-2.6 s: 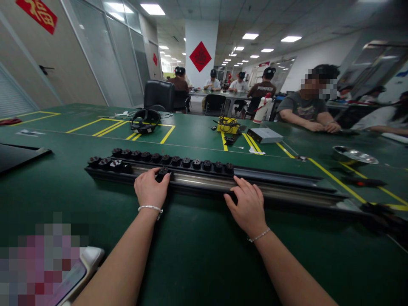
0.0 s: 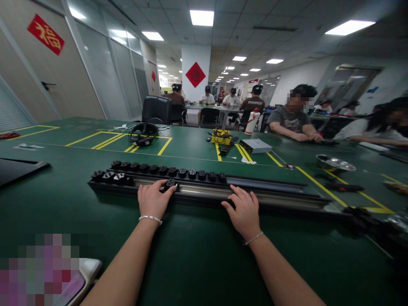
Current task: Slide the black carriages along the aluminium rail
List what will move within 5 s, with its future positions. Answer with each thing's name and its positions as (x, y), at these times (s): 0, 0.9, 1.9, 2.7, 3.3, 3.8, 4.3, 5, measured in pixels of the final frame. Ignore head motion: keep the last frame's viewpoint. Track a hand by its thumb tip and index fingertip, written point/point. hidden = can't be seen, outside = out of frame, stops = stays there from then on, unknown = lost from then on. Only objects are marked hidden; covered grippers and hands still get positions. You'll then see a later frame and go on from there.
black carriage with knob: (170, 184) (174, 184) (176, 186) (176, 186) (179, 185) (181, 185) stops
left hand: (174, 187)/(166, 183) (177, 187)/(169, 183) (177, 188)/(171, 183) (178, 188)/(173, 183) (180, 188)/(175, 184) stops

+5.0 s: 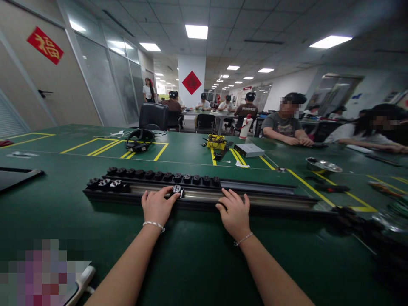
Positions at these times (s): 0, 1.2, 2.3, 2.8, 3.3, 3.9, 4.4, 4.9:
left hand: (178, 193)/(173, 190) (179, 194)/(174, 190) (180, 195)/(175, 191) (179, 195)/(176, 191) (179, 195)/(177, 190) (179, 196)/(179, 189) stops

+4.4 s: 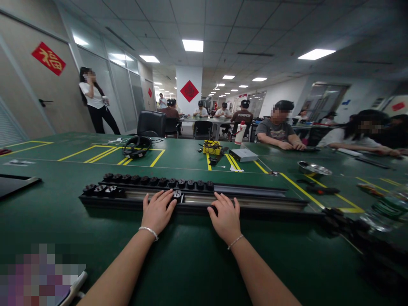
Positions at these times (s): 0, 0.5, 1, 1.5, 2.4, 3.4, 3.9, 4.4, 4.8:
black carriage with knob: (177, 196) (178, 196) (177, 196) (180, 196) (181, 196) (183, 196) stops
left hand: (174, 201)/(175, 194) (176, 201)/(174, 192) (176, 201)/(175, 193) (178, 202)/(177, 194) (182, 204)/(179, 192) (183, 203)/(181, 193) stops

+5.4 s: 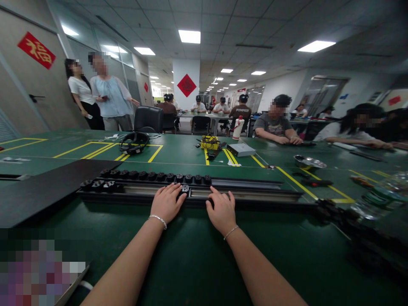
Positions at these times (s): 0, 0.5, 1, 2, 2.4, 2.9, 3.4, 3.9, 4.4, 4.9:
right hand: (209, 201)/(208, 201) (209, 201)/(208, 201) (209, 201)/(209, 201) (210, 206)/(207, 200) (212, 210)/(208, 196) (218, 203)/(216, 200) stops

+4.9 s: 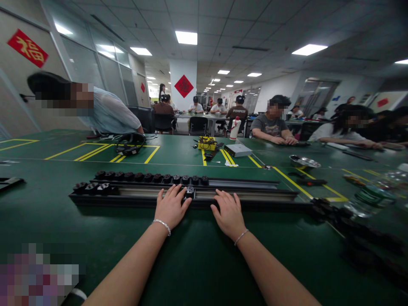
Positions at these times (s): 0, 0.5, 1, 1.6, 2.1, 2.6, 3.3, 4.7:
left hand: (189, 198)/(187, 189) (190, 198)/(187, 189) (191, 200)/(187, 189) (191, 200)/(188, 189) (192, 201)/(189, 189) (193, 201)/(189, 189) (194, 202)/(190, 189) (195, 208)/(193, 189)

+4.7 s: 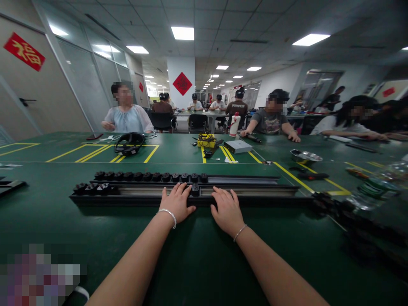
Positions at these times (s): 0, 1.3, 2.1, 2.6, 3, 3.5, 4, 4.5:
left hand: (194, 206)/(192, 187) (200, 200)/(194, 187) stops

